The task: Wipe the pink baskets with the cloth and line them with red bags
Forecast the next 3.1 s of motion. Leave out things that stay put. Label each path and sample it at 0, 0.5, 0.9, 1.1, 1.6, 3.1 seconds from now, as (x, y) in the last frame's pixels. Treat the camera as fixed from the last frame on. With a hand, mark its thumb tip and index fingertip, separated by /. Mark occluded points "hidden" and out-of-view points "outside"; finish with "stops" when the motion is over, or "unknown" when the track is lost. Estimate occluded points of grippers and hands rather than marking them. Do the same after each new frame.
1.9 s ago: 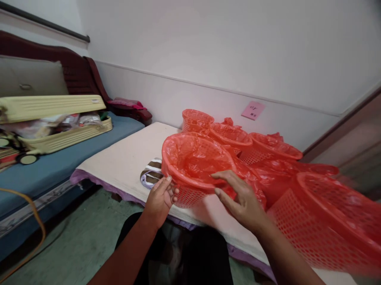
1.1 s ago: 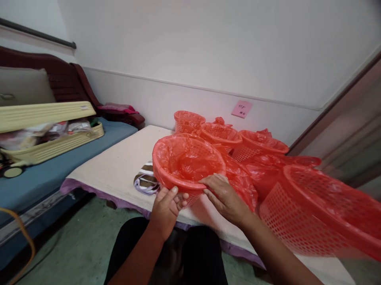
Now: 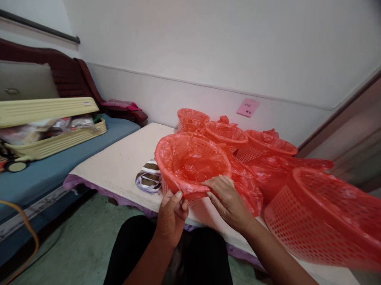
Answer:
pink perforated plastic basket: (192, 171) (192, 171) (192, 171) (192, 171) (191, 172) (205, 202)
red plastic liner bag: (193, 162) (194, 162) (193, 163) (193, 162) (193, 164) (205, 200)
left hand: (182, 190)/(180, 185) (184, 194)/(183, 187) (196, 204)/(197, 203) (198, 201)/(200, 198) (185, 202)/(187, 200) (163, 190)/(160, 181)
right hand: (207, 192)/(201, 187) (207, 192)/(202, 188) (208, 192)/(201, 188) (207, 193)/(200, 187) (207, 193)/(200, 186) (211, 260)/(209, 248)

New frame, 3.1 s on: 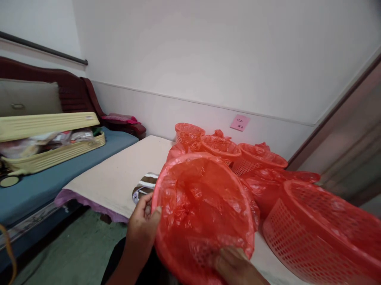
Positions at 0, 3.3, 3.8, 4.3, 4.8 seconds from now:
pink perforated plastic basket: (202, 217) (206, 226) (212, 222) (208, 210) (202, 205)
red plastic liner bag: (202, 215) (225, 234) (227, 225) (222, 209) (208, 205)
right hand: (210, 282)/(208, 268) (244, 201)/(243, 197) (242, 192)/(242, 192) (237, 192)/(238, 195) (233, 188)/(233, 192)

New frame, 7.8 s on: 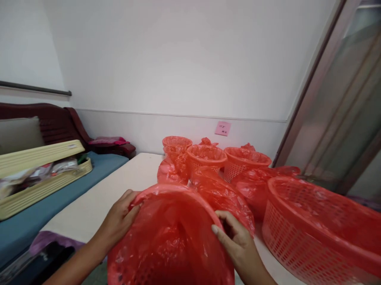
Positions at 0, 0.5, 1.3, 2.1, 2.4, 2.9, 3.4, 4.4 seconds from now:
pink perforated plastic basket: (171, 239) (178, 241) (189, 248) (189, 246) (190, 246) (190, 247) (186, 245) (184, 236)
red plastic liner bag: (171, 239) (171, 254) (188, 257) (187, 250) (189, 250) (189, 250) (185, 245) (184, 234)
left hand: (142, 200)/(144, 202) (145, 213)/(158, 207) (168, 212)/(182, 209) (164, 203)/(175, 198) (164, 203)/(175, 197) (165, 202)/(173, 197) (165, 197)/(170, 193) (163, 187)/(161, 186)
right hand: (212, 223)/(209, 221) (210, 237)/(202, 239) (204, 218)/(210, 222) (224, 208)/(224, 216) (233, 231)/(228, 223) (235, 237)/(227, 223) (220, 217)/(220, 215) (216, 198)/(216, 199)

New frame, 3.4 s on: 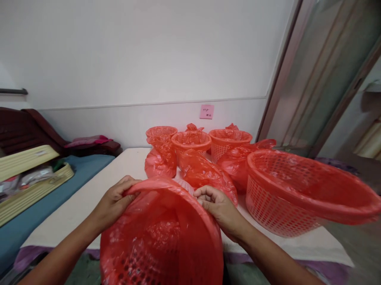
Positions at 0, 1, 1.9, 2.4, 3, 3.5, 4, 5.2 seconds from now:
pink perforated plastic basket: (163, 234) (163, 225) (161, 221) (159, 222) (157, 204) (167, 194) (178, 201) (165, 195)
red plastic liner bag: (162, 234) (163, 222) (161, 218) (159, 219) (157, 202) (167, 193) (179, 199) (164, 186)
left hand: (140, 191)/(147, 186) (138, 181)/(138, 180) (128, 164)/(139, 176) (146, 162)/(142, 172) (122, 162)/(122, 167) (129, 190)/(130, 200) (132, 199)/(135, 209) (137, 202)/(137, 207)
right hand: (195, 200)/(197, 198) (194, 182)/(195, 183) (192, 177)/(185, 168) (188, 178)/(183, 174) (184, 162)/(181, 161) (190, 162)/(188, 161) (199, 164)/(200, 162) (201, 208)/(198, 191)

